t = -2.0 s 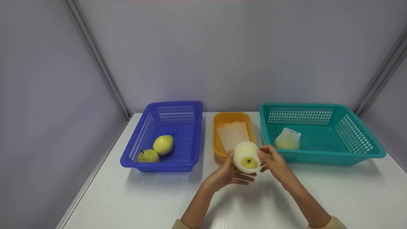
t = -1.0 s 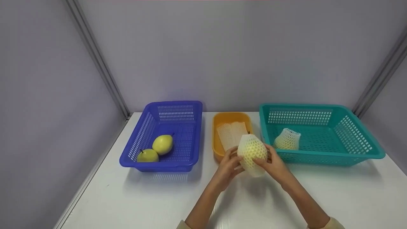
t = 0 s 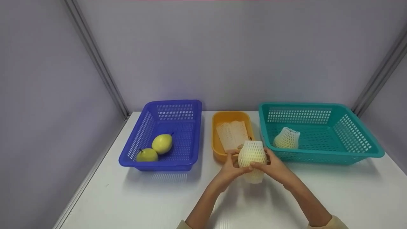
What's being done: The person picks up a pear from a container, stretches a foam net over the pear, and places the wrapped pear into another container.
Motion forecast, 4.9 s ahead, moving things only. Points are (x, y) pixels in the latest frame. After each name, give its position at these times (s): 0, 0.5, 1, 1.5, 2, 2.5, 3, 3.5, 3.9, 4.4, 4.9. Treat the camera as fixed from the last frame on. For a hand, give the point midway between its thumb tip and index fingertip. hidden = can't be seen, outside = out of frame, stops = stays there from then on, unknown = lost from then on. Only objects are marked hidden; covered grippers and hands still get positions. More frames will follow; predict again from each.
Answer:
yellow pear in white foam net: (252, 159) (259, 155) (279, 142) (284, 142) (288, 142) (303, 130) (318, 123) (313, 129) (310, 134) stops
left hand: (245, 159) (249, 155) (256, 144) (270, 145) (271, 142) stops
right hand: (257, 154) (263, 151) (285, 138) (290, 137) (294, 138) (307, 129) (322, 119) (315, 123) (310, 130) (308, 136) (309, 136)

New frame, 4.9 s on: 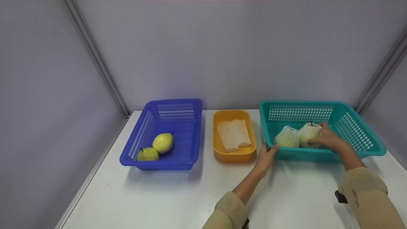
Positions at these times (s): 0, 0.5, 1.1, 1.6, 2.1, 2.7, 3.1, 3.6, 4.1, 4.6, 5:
right hand: (310, 134) (310, 137) (310, 134) (310, 133) (311, 133) (311, 131) (319, 121) (323, 120) (286, 120) (240, 134) (216, 144)

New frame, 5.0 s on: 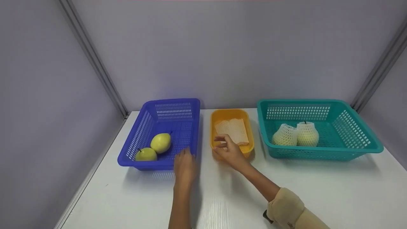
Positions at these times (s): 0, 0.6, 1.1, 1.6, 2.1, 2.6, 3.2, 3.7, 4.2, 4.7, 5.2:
yellow pear: (161, 143) (161, 143) (161, 143) (161, 143) (161, 143) (163, 143) (166, 143) (172, 138) (179, 134) (201, 134) (219, 142)
left hand: (191, 153) (191, 155) (189, 152) (172, 136) (166, 134) (166, 140) (168, 141) (174, 137) (181, 132) (202, 133) (219, 141)
right hand: (213, 143) (194, 144) (192, 148) (192, 147) (193, 147) (193, 147) (192, 147) (193, 147) (193, 147) (208, 132) (222, 138)

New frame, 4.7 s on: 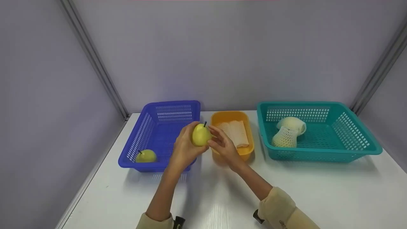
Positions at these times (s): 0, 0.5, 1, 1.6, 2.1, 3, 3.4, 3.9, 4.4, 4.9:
yellow pear: (201, 135) (219, 144) (231, 156) (234, 167) (236, 173) (237, 180) stops
left hand: (202, 134) (219, 142) (230, 155) (234, 165) (236, 172) (238, 180) (237, 180) (225, 160) (212, 149) (213, 149)
right hand: (208, 133) (223, 139) (234, 151) (236, 161) (237, 168) (238, 176) (238, 176) (241, 170) (238, 154) (231, 141)

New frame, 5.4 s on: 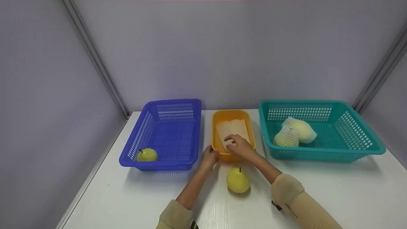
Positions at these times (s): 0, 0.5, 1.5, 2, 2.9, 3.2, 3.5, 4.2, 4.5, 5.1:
white foam net sleeve: (226, 134) (226, 134) (225, 134) (225, 136) (229, 126) (230, 128) (232, 130) (240, 128) (242, 129) (244, 137)
left hand: (215, 149) (216, 150) (215, 150) (216, 150) (215, 150) (215, 149) (215, 150) (231, 151) (226, 148) (224, 149)
right hand: (225, 143) (223, 147) (224, 148) (230, 141) (241, 134) (242, 136) (243, 139) (246, 140) (245, 143) (245, 147)

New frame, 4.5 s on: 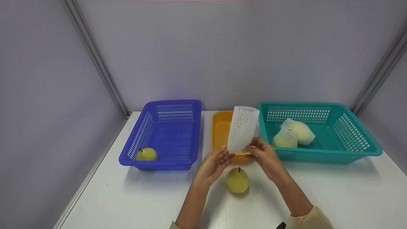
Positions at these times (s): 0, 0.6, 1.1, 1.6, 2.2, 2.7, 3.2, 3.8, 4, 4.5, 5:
white foam net sleeve: (242, 129) (244, 137) (237, 155) (240, 160) (240, 172) (239, 170) (239, 174) (237, 176) stops
left hand: (226, 148) (224, 149) (229, 153) (225, 152) (226, 164) (224, 159) (220, 158) (220, 171) (221, 173) (221, 175) (232, 175)
right hand: (245, 143) (244, 147) (243, 150) (251, 148) (247, 163) (247, 159) (242, 166) (245, 171) (246, 174) (248, 174) (243, 172)

